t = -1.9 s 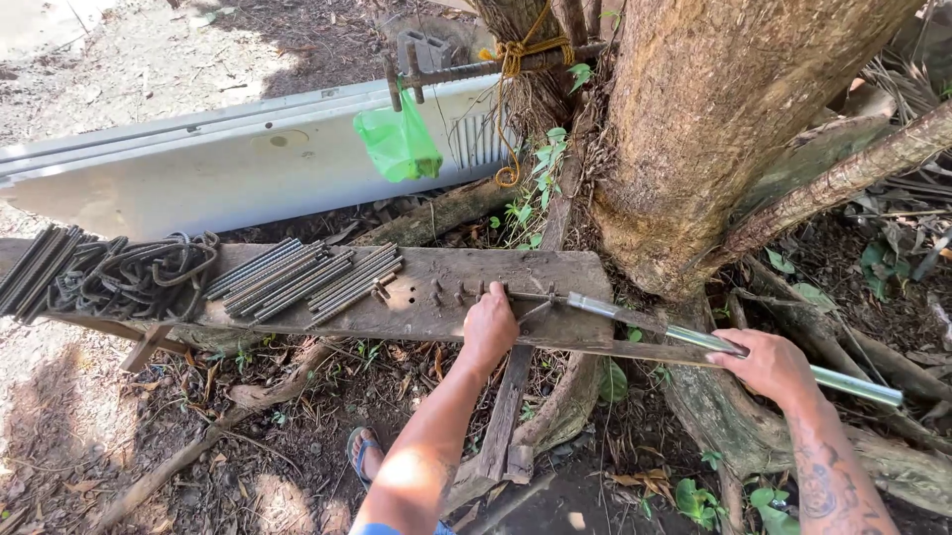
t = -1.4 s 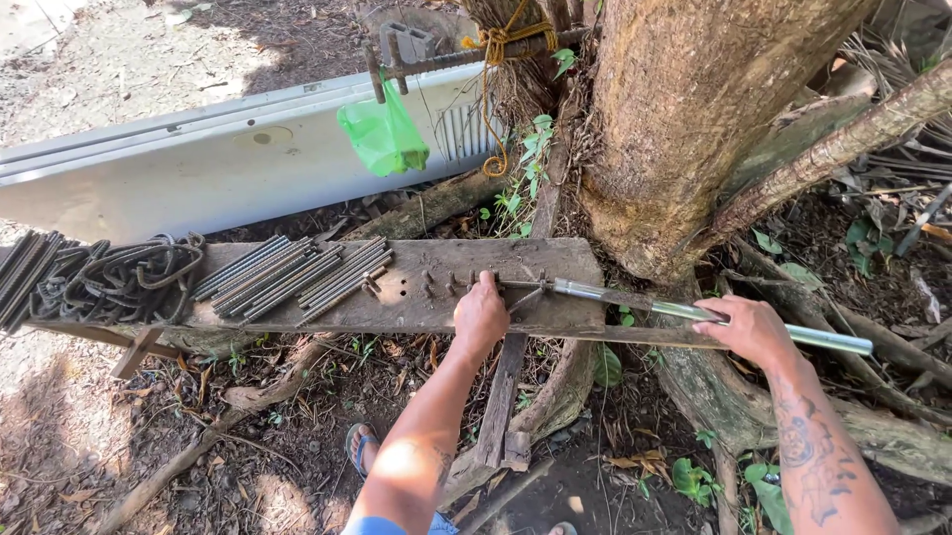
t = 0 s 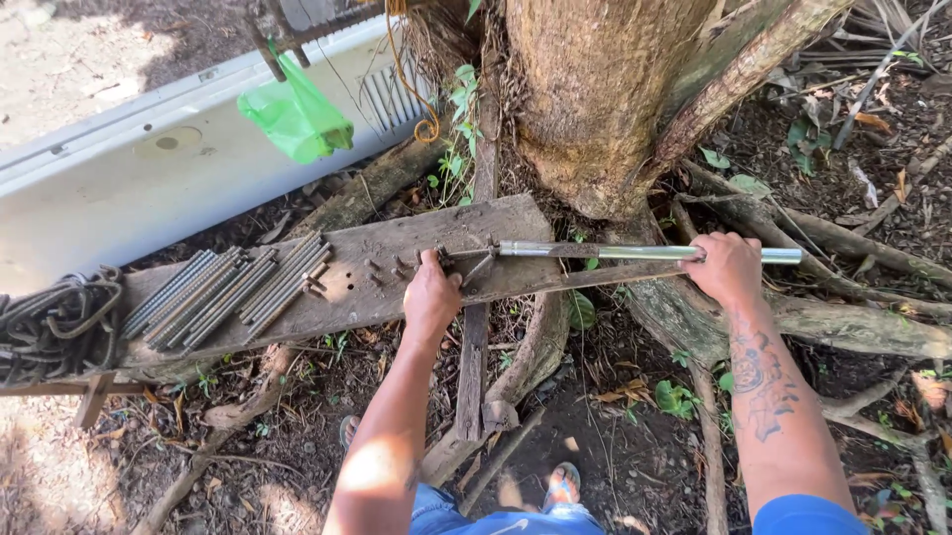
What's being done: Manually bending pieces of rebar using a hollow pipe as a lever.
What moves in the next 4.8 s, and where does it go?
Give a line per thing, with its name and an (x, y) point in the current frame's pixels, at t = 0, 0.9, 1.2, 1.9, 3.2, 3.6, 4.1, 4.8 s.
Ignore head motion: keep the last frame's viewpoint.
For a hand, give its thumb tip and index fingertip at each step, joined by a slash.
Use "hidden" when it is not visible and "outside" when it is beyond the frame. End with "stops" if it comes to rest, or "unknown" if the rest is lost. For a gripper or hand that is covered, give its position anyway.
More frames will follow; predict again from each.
shiny hollow metal pipe: (649, 253) (660, 263) (663, 267) (653, 267) (648, 267) (667, 279) (687, 292) (675, 291)
short piece of rebar: (473, 253) (492, 267) stops
left hand: (455, 276)/(432, 258) (450, 300)/(437, 221) (450, 302)/(444, 218) (440, 296)/(456, 205) (451, 291)/(464, 199) (458, 296)/(469, 202) (474, 307)/(480, 215) (472, 313)/(479, 220)
right hand: (680, 265)/(693, 260) (691, 272)/(698, 260) (692, 276)/(700, 266) (692, 268)/(692, 263) (770, 271)/(775, 275) (787, 296)/(797, 297) (782, 313)/(790, 312) (769, 305)/(783, 306)

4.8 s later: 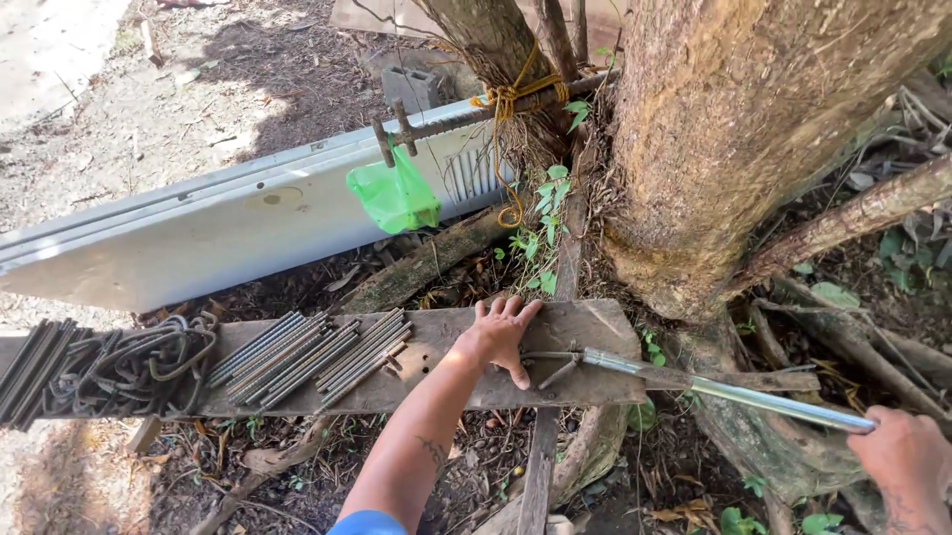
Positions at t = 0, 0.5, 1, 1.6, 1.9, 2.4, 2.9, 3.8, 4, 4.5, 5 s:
right hand: (851, 430)/(868, 434) (849, 430)/(867, 427) (846, 433)/(861, 429) (846, 427)/(862, 426) (840, 423)/(858, 419) (842, 426)/(860, 418) (843, 423)/(862, 423) (840, 423)/(856, 411) (837, 423)/(854, 416) (844, 425)/(865, 428) (852, 421)/(870, 426)

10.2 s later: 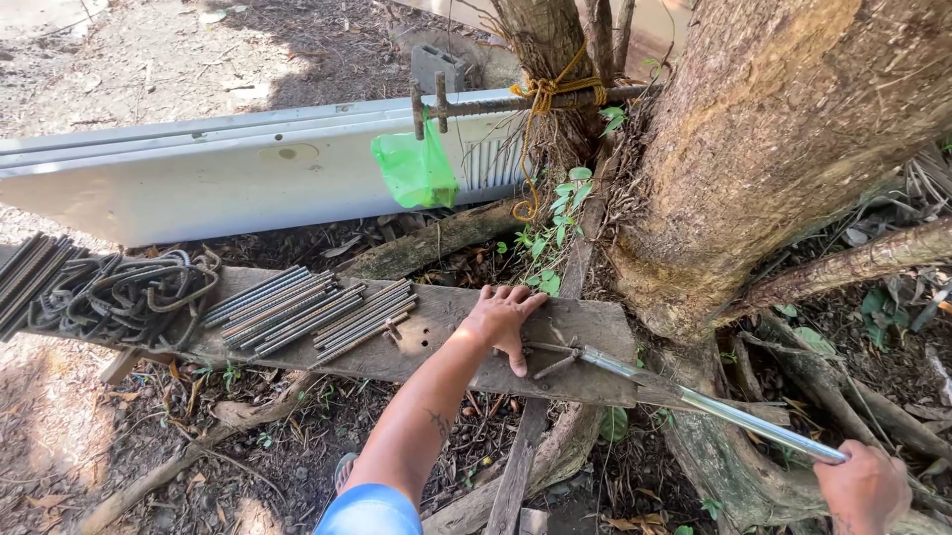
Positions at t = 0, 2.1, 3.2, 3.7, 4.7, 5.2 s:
shiny hollow metal pipe: (723, 410) (728, 410) (713, 406) (711, 411) (706, 409) (620, 341)
right hand: (817, 462)/(839, 469) (820, 458)/(843, 470) (814, 458)/(831, 467) (798, 460)/(819, 453) (802, 457)/(819, 452) (722, 374)/(728, 367)

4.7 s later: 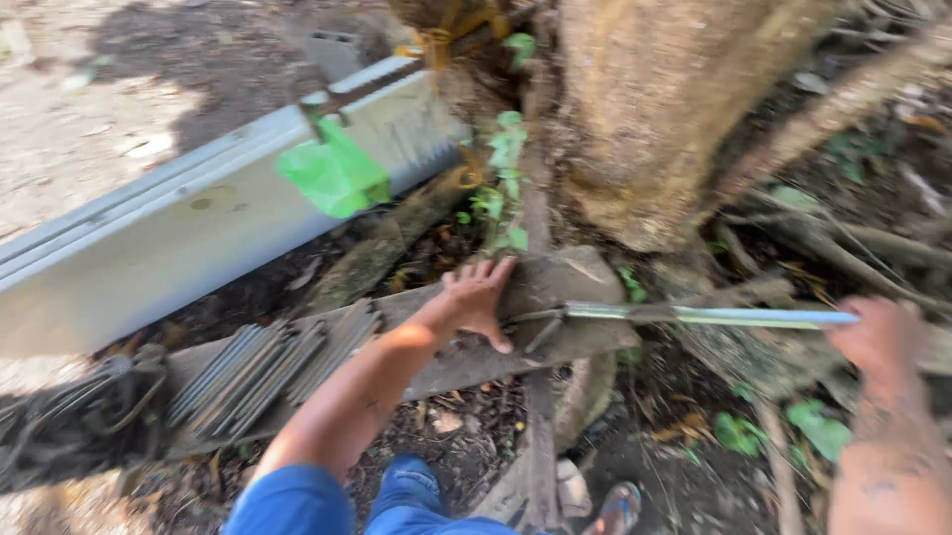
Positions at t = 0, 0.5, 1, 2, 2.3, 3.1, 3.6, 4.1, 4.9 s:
shiny hollow metal pipe: (720, 315) (611, 285) (633, 284) (671, 323) (671, 324) (687, 332) (681, 330) (686, 329) (686, 320)
right hand: (826, 328)/(841, 317) (722, 279)/(725, 270) (771, 293)/(775, 287) (801, 333)/(802, 327) (800, 336)/(800, 331) (814, 354)/(823, 354) (807, 359)/(814, 352) (805, 353)/(813, 353) (814, 346)/(821, 346)

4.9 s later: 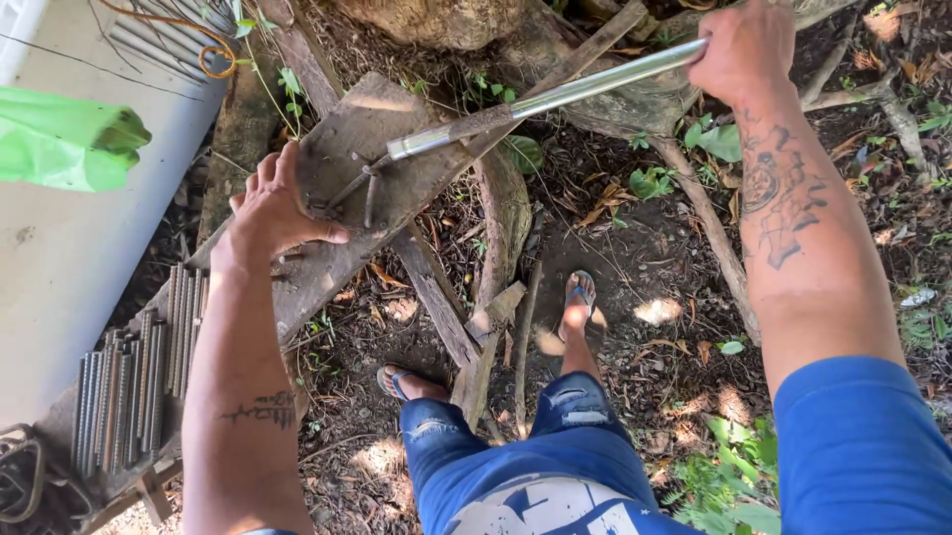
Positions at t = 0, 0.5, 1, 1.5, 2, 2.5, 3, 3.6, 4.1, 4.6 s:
shiny hollow metal pipe: (562, 97) (560, 78) (555, 75) (555, 80) (557, 71) (547, 101) (548, 123) (553, 124) (549, 123) (534, 114)
short piece of rebar: (355, 183) (355, 183) (355, 183) (355, 183) (337, 156) (340, 125) (322, 155) (307, 175) (326, 166) (290, 186)
left hand: (345, 251)/(288, 138) (352, 256)/(297, 143) (353, 253)/(298, 141) (349, 252)/(290, 139) (336, 235)/(281, 115) (332, 228)/(274, 106) (338, 241)/(283, 127) (336, 244)/(281, 130) (380, 231)/(328, 141) (617, 124)/(620, 96)
right hand: (702, 57)/(709, 52) (693, 28)/(708, 24) (684, 16)/(698, 13) (685, 21)/(697, 23) (689, 17)/(695, 15) (685, 88)/(695, 80) (674, 89)/(684, 91) (672, 104)/(689, 110) (673, 100)/(682, 106) (666, 106)/(681, 102)

